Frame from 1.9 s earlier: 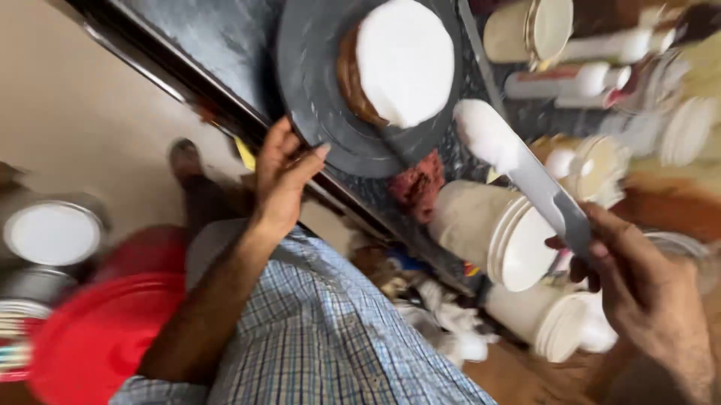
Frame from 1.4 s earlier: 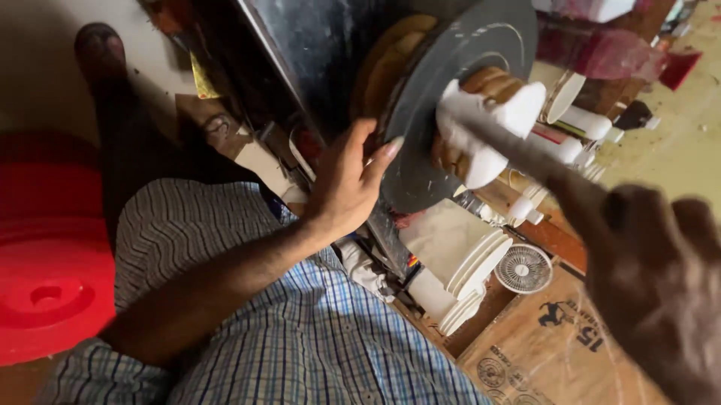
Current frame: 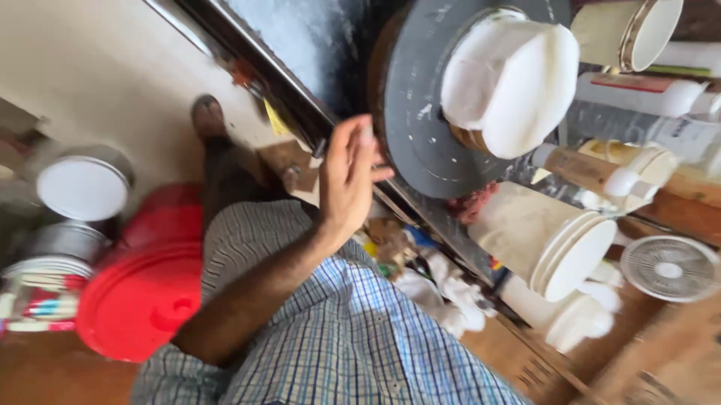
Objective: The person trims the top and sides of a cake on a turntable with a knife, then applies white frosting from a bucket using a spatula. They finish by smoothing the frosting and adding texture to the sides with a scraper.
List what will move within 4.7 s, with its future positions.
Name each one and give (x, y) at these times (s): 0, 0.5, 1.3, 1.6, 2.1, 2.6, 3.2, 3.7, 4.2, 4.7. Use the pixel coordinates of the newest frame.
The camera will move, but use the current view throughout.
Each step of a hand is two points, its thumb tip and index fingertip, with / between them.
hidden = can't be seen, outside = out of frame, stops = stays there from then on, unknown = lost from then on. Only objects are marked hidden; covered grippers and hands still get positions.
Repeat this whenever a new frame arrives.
blue-handled icing spatula: (612, 280) (684, 394) (534, 313) (516, 307) (536, 322) (540, 372) (699, 120) (616, 55) (602, 92) (616, 77)
dark grey cake turntable: (475, 79) (475, 79) (475, 79) (475, 79) (475, 79) (475, 79) (541, 43) (531, 34) (530, 49) (544, 64)
round white-frosted cake: (509, 85) (509, 85) (509, 85) (509, 85) (509, 85) (509, 85) (595, 41) (560, 33) (550, 55) (565, 79)
white frosting bucket: (541, 239) (540, 212) (533, 231) (521, 226) (512, 240) (549, 212) (580, 226) stops
left hand: (371, 142)/(375, 126) (579, 227)/(550, 200) (588, 297)/(570, 278) (582, 285)/(557, 271) (568, 312)/(565, 279) (576, 241)/(548, 233) (484, 135)/(465, 112) (491, 132)/(474, 113) (495, 125)/(473, 99) (501, 135)/(480, 119)
right hand: (613, 301)/(586, 259) outside (536, 317)/(546, 299) (497, 335)/(521, 317) (526, 338)/(530, 315) (553, 397)/(539, 364) outside (711, 54)/(657, 33) (679, 107)/(645, 79) (711, 105)/(640, 77)

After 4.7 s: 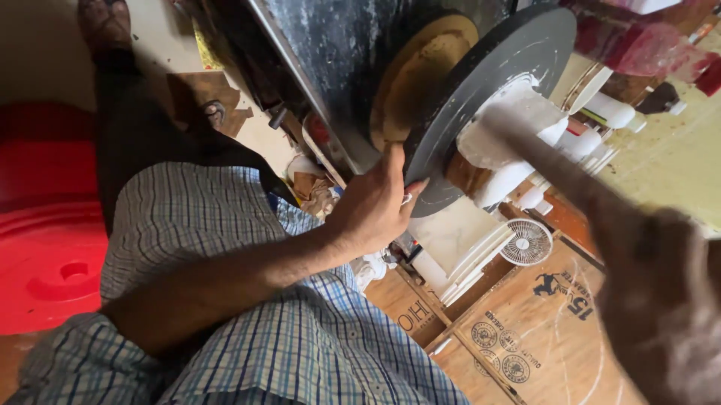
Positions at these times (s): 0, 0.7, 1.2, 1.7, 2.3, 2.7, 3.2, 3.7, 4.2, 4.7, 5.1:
blue-handled icing spatula: (558, 169) (536, 315) (529, 358) (466, 297) (465, 274) (494, 254) (472, 305) (459, 317) (551, 331) (666, 177) (652, 127)
dark grey cake turntable: (490, 110) (490, 82) (490, 82) (490, 82) (490, 82) (490, 82) (490, 82) (490, 82) (490, 82) (534, 115) (532, 111)
round white-frosted cake: (507, 144) (522, 96) (522, 96) (522, 96) (522, 96) (522, 96) (522, 96) (522, 96) (522, 96) (568, 138) (554, 139)
white frosting bucket: (462, 239) (462, 239) (462, 239) (495, 252) (486, 235) (502, 235) (510, 248) (539, 258) (527, 243) stops
left hand: (425, 179)/(406, 150) (364, 112)/(360, 96) (511, 247)/(487, 223) (518, 305)/(526, 290) (489, 284)/(491, 258) (505, 276)/(497, 259) (508, 282)/(508, 269) (543, 267)/(524, 255) (481, 223)/(473, 186) (459, 177)/(442, 158) (461, 184)/(446, 162)
right hand: (630, 239)/(581, 186) (582, 326)/(574, 299) (514, 378)/(528, 367) (456, 302)/(466, 281) (468, 271)/(474, 253) (470, 275)/(490, 266) (461, 323)/(472, 307) (464, 333)/(458, 311) (548, 355)/(555, 329) outside/(715, 199) (709, 197)/(713, 173)

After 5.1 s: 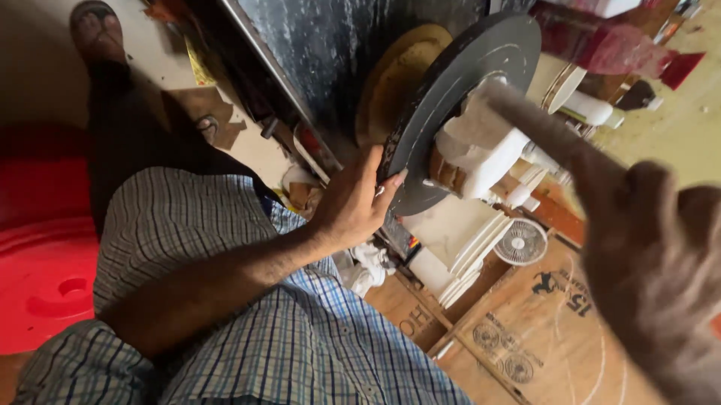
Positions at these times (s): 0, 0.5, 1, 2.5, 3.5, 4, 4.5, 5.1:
blue-handled icing spatula: (552, 135) (552, 148) (543, 151) (525, 172) (505, 180) (515, 186) (526, 195) (493, 258)
dark grey cake turntable: (462, 115) (464, 124) (463, 114) (458, 124) (461, 97) (459, 103) (506, 95) (489, 71)
round white-frosted cake: (479, 141) (483, 151) (476, 143) (476, 151) (474, 127) (478, 129) (531, 116) (502, 76)
left hand: (400, 176)/(388, 155) (409, 185)/(395, 151) (407, 161)/(393, 123) (405, 190)/(388, 162) (406, 144)/(385, 95) (409, 70)/(394, 33) (452, 96)/(425, 29) (407, 9)/outside
right hand: (589, 194)/(594, 175) (590, 202)/(573, 166) (600, 218)/(569, 187) (592, 230)/(561, 197) (584, 218)/(530, 181) (582, 241)/(540, 201) (565, 252)/(547, 206) (468, 275)/(497, 258)

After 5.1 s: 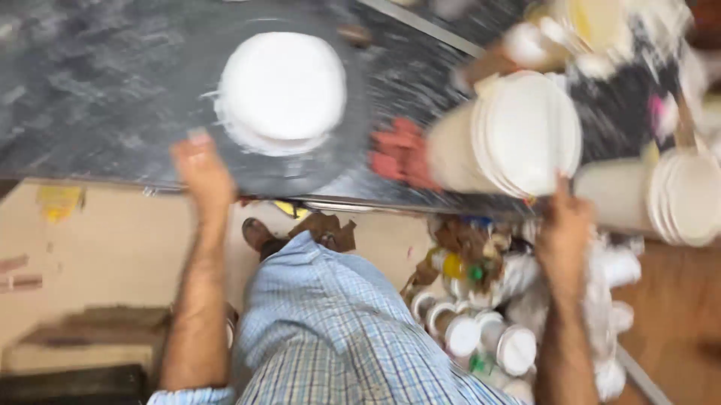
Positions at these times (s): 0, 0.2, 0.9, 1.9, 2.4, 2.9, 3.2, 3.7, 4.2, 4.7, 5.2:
blue-handled icing spatula: (559, 174) (536, 210) (529, 235) (509, 215) (498, 313) (539, 249) (408, 133) (355, 126) (356, 145) (353, 140) (360, 149)
dark grey cake turntable: (270, 99) (262, 77) (256, 88) (290, 93) (270, 76) (296, 91) (250, 100) (250, 97) (254, 91) (243, 94) (249, 95)
round white-frosted cake: (282, 90) (262, 68) (248, 79) (287, 80) (262, 58) (295, 73) (255, 86) (263, 89) (266, 75) (246, 78) (257, 86)
white frosting bucket: (507, 137) (507, 137) (507, 137) (507, 137) (511, 136) (525, 149) stops
left hand: (201, 134)/(197, 136) (174, 122)/(180, 121) (156, 124)/(170, 127) (300, 169)/(299, 187) (487, 153)/(461, 122) (284, 190)/(275, 157) (265, 200)/(267, 185) (149, 92)/(166, 101) (180, 133)/(193, 137) (237, 186)/(225, 178) (244, 179)/(231, 183)
right hand: (554, 217)/(558, 171) (535, 248)/(538, 214) (534, 274)/(542, 238) (530, 229)/(517, 241) (509, 333)/(506, 319) (526, 293)/(544, 256) (421, 186)/(426, 152) (356, 155)/(352, 121) (352, 179)/(342, 146) (352, 173)/(344, 141) (359, 181)/(349, 150)

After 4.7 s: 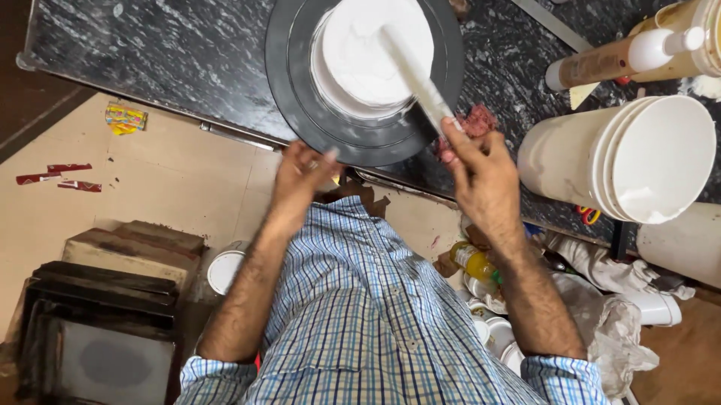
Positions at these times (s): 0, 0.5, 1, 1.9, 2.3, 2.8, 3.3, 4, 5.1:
blue-handled icing spatula: (447, 124) (451, 133) (441, 143) (459, 129) (439, 137) (382, 163) (651, 173) (678, 186) (678, 186)
dark grey cake turntable: (365, 68) (361, 69) (367, 72) (367, 74) (366, 71) (389, 77) (377, 67) (318, 62) (318, 62)
round white-frosted cake: (373, 52) (371, 61) (379, 65) (382, 67) (377, 68) (402, 68) (386, 62) (318, 59) (318, 59)
left hand: (331, 154)/(318, 145) (332, 149)/(318, 151) (342, 152)/(335, 146) (283, 82)/(282, 92) (381, 203)/(358, 171) (355, 161)/(341, 154) (328, 139)/(320, 132) (408, 217)/(411, 191) (572, 190)/(549, 154)
right hand: (446, 155)/(445, 123) (450, 164)/(448, 132) (439, 173)/(441, 141) (460, 162)/(464, 132) (440, 166)/(441, 135) (412, 201)/(403, 169) (650, 159)/(659, 153) (483, 244)/(484, 221) (517, 225)/(521, 212)

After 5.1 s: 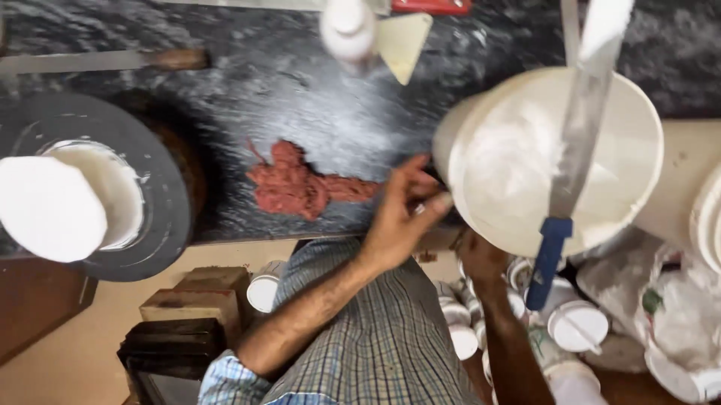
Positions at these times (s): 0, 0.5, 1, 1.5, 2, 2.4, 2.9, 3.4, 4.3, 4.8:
dark grey cake turntable: (85, 187) (85, 187) (85, 187) (85, 187) (85, 187) (85, 187) (105, 200) (87, 198) (103, 191) (87, 196)
round white-frosted cake: (65, 205) (65, 205) (65, 205) (65, 205) (65, 205) (65, 205) (81, 203) (57, 203) (78, 197) (59, 208)
reddish cloth rag: (299, 183) (299, 183) (296, 177) (217, 240) (160, 287) (73, 243) stops
white-capped squeeze bottle of brown syrup: (349, 32) (370, 15) (334, 26) (334, 26) (334, 26) (334, 26) (334, 26) hidden hidden hidden
black rectangular scraper: hidden hidden (415, 90) (349, 205) (303, 261) (278, 273) (132, 242) (142, 219) (165, 211) (168, 209)
left hand: (444, 198)/(416, 151) (390, 38)/outside (360, 200)/(344, 169) (286, 199)/(274, 169) (275, 197)/(284, 187) (187, 255)/(186, 237) (200, 303)/(199, 266) (164, 288)/(152, 261) (195, 317)/(195, 276) (168, 302)/(144, 251)
right hand: (458, 223)/(455, 208) (399, 85)/(440, 56) (393, 111)/(441, 89) (358, 211)/(368, 207) (303, 267)/(319, 272) (275, 285)/(288, 259) (164, 256)/(129, 253) (163, 232)/(139, 229) (183, 225)/(163, 220) (188, 224)/(166, 219)

